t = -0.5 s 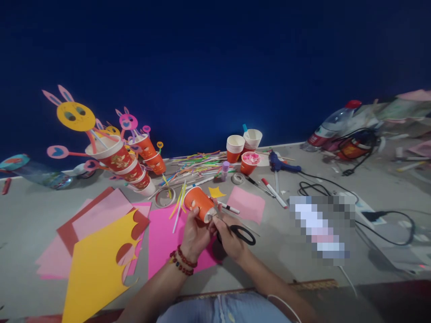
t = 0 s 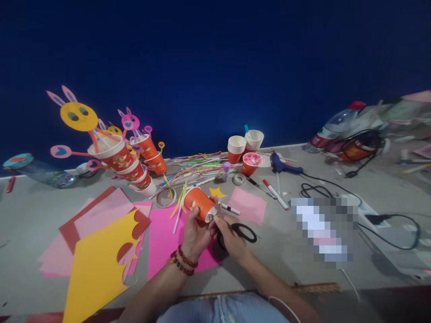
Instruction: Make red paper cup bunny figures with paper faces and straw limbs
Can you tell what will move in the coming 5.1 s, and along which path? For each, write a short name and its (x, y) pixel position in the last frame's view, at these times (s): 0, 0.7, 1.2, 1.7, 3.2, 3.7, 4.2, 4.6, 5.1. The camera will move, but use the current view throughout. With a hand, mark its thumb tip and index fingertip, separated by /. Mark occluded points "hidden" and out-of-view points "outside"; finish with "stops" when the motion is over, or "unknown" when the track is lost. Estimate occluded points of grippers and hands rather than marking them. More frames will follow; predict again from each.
black-handled scissors: (230, 226) (230, 227) (227, 234) (235, 234) (231, 232) (234, 232) (229, 227) (271, 220) (233, 231)
right hand: (215, 215)/(211, 231) (216, 216)/(211, 229) (214, 221)/(215, 231) (217, 223)/(220, 235) (215, 219)/(212, 222) (216, 218)/(219, 223) (213, 218)/(218, 230) (248, 205)/(251, 210) (213, 217)/(211, 216)

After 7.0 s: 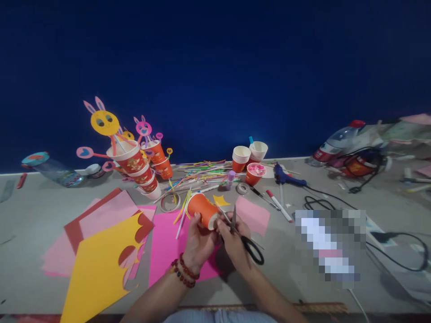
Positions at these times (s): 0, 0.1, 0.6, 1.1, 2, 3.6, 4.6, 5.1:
red paper cup: (203, 211) (202, 210) (202, 209) (205, 209) (204, 209) (200, 222) (206, 242) (207, 232)
black-handled scissors: (237, 234) (243, 229) (236, 235) (234, 239) (238, 240) (264, 237) (237, 236) (238, 256)
left hand: (203, 210)/(210, 205) (199, 208)/(206, 202) (200, 208)/(207, 206) (203, 209)/(212, 203) (201, 205)/(212, 205) (201, 231)/(203, 211) (204, 227)/(204, 228) (203, 223)/(207, 224)
right hand: (220, 217)/(219, 222) (224, 213)/(225, 219) (216, 218)/(214, 217) (219, 223)/(216, 224) (215, 223)/(216, 225) (250, 222)/(248, 218) (213, 222)/(213, 221) (216, 235)/(219, 248)

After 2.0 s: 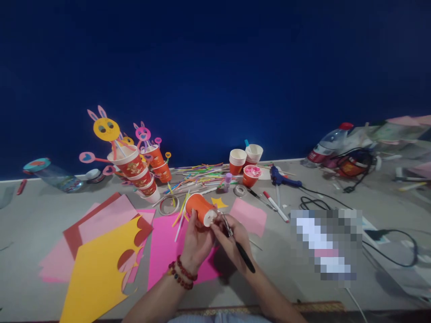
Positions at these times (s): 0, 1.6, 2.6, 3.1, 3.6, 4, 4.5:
red paper cup: (201, 210) (197, 223) (204, 242) (204, 232) (203, 229) (200, 232) (198, 224)
black-handled scissors: (234, 240) (260, 237) (233, 235) (235, 255) (234, 251) (237, 247) (234, 251)
left hand: (198, 207)/(209, 206) (198, 232)/(200, 212) (201, 228)/(201, 228) (200, 224)/(204, 225) (200, 226)/(205, 225) (201, 229)/(207, 229) (199, 233)/(206, 233)
right hand: (212, 224)/(213, 226) (246, 222)/(244, 218) (210, 222)/(211, 221) (213, 235)/(216, 248) (213, 232)/(216, 246) (214, 234)/(219, 247) (214, 237)/(219, 250)

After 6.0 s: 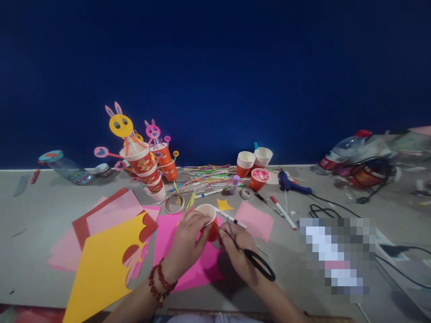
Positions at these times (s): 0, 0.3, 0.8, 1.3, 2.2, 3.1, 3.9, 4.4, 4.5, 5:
red paper cup: (209, 223) (213, 216) (212, 207) (211, 207) (210, 201) (204, 205) (202, 206) (191, 219) (192, 222) (191, 233)
black-handled scissors: (242, 249) (242, 244) (239, 246) (234, 248) (233, 241) (232, 245) (234, 248) (234, 250) (236, 246) (231, 245)
left hand: (209, 226)/(214, 224) (208, 226)/(213, 222) (205, 226)/(214, 220) (205, 224)/(212, 219) (205, 219)/(200, 224) (209, 223)/(205, 218) (207, 222)/(203, 212) (200, 229)/(191, 203) (202, 231)/(191, 208) (205, 245)/(180, 225)
right hand: (221, 229)/(223, 245) (222, 227)/(221, 241) (219, 226)/(217, 242) (216, 228)/(216, 239) (213, 223)/(213, 238) (212, 227)/(212, 237) (216, 228)/(210, 231) (211, 237)/(213, 251) (213, 235)/(213, 249) (214, 226)/(212, 243)

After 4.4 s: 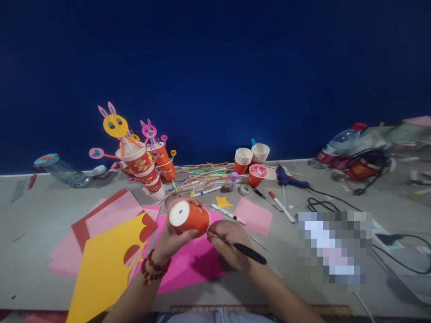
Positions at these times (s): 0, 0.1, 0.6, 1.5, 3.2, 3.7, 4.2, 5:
red paper cup: (191, 216) (191, 219) (191, 230) (188, 222) (184, 234) (184, 230) (184, 226) (190, 227)
black-handled scissors: (234, 245) (236, 241) (231, 240) (232, 252) (230, 245) (230, 246) (231, 245) (233, 256)
left hand: (199, 226)/(190, 201) (201, 227)/(190, 206) (205, 241)/(179, 222) (194, 221)/(190, 207) (197, 246)/(176, 219) unknown
right hand: (211, 234)/(213, 247) (213, 231)/(213, 245) (213, 222)/(212, 239) (207, 238)/(214, 251) (210, 228)/(212, 253) (207, 227)/(210, 257) (205, 232)/(211, 257) (205, 244)/(217, 260)

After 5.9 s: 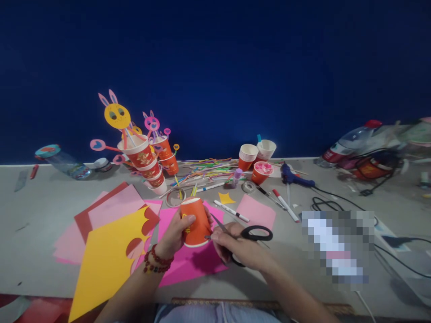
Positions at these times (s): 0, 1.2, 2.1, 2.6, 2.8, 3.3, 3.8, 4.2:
black-handled scissors: (235, 239) (235, 242) (237, 240) (236, 256) (236, 256) (236, 262) (237, 258) (236, 246)
left hand: (197, 214)/(206, 211) (197, 226)/(186, 205) (202, 221)/(187, 186) (205, 222)/(198, 192) (206, 224)/(202, 195) (206, 225)/(201, 196) (207, 229)/(203, 201) (207, 230)/(200, 198)
right hand: (211, 233)/(225, 257) (211, 222)/(217, 246) (209, 227)/(219, 246) (211, 241)/(219, 250) (211, 242)/(216, 250) (210, 243)/(216, 245) (211, 249)/(219, 258) (211, 239)/(225, 257)

